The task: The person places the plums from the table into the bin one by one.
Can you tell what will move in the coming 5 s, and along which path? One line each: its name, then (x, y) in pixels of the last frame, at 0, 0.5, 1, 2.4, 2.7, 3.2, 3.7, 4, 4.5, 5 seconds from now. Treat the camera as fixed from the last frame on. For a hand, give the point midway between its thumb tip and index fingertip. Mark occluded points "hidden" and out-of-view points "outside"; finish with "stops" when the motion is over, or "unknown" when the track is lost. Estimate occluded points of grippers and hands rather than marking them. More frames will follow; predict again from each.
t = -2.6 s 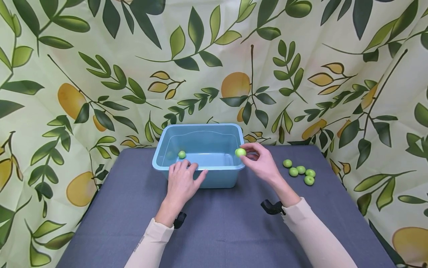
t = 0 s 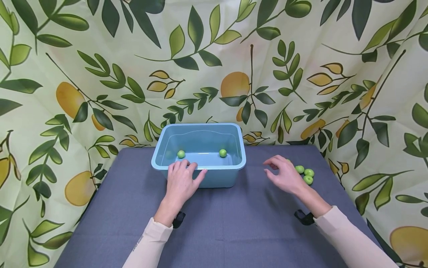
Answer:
green plum: (308, 180) (308, 180) (308, 180) (308, 180) (308, 179) (308, 180) (308, 181) (304, 183) (296, 183) (286, 182)
right hand: (267, 169) (278, 173) (289, 175) (308, 178) (309, 180) (309, 182) (310, 182) (306, 183) (297, 184) (287, 181)

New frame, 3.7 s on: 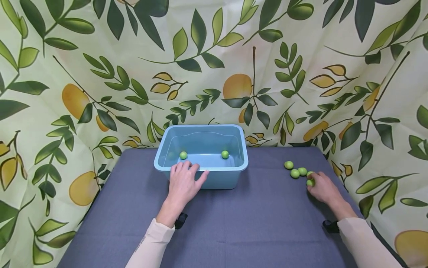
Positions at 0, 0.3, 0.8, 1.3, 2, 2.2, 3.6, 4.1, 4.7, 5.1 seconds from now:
green plum: (310, 182) (307, 184) (298, 185) (288, 183) (274, 178) (272, 177) (258, 163) (253, 158) (246, 155) (243, 154)
right hand: (312, 184) (308, 185) (299, 185) (290, 183) (277, 178) (275, 177) (259, 163) (255, 158) (249, 155) (245, 154)

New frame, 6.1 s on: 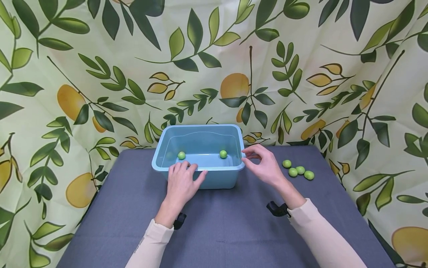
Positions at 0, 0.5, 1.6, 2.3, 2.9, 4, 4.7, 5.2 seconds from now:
green plum: (293, 172) (293, 172) (293, 172) (293, 172) (293, 172) (293, 172) (291, 176) (285, 178)
right hand: (245, 157) (250, 159) (267, 167) (280, 168) (289, 169) (295, 174) (292, 178) (286, 179)

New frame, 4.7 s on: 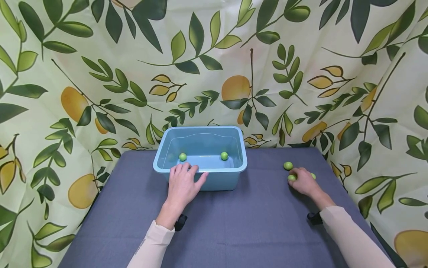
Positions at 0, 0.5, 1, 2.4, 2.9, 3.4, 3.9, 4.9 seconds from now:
green plum: (292, 178) (286, 180) (277, 182) (262, 173) (260, 167) (255, 161) (250, 157) (237, 160)
right hand: (293, 180) (287, 180) (278, 181) (264, 172) (261, 167) (257, 160) (252, 156) (243, 153)

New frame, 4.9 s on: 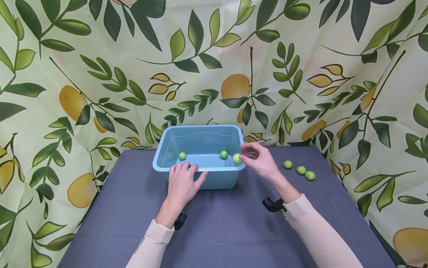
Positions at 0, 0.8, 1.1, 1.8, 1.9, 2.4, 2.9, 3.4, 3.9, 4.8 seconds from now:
right hand: (242, 152) (250, 153) (253, 154) (264, 158) (267, 159) (281, 163) (295, 165) (308, 169) (312, 173) (313, 177)

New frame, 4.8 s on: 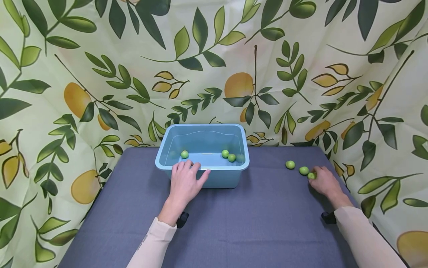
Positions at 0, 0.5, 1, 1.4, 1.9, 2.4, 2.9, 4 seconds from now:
green plum: (312, 176) (310, 178) (305, 180) (298, 182) (290, 182) (282, 179) (276, 175) (261, 164)
right hand: (316, 177) (314, 180) (308, 181) (301, 184) (292, 183) (284, 179) (278, 175) (263, 164)

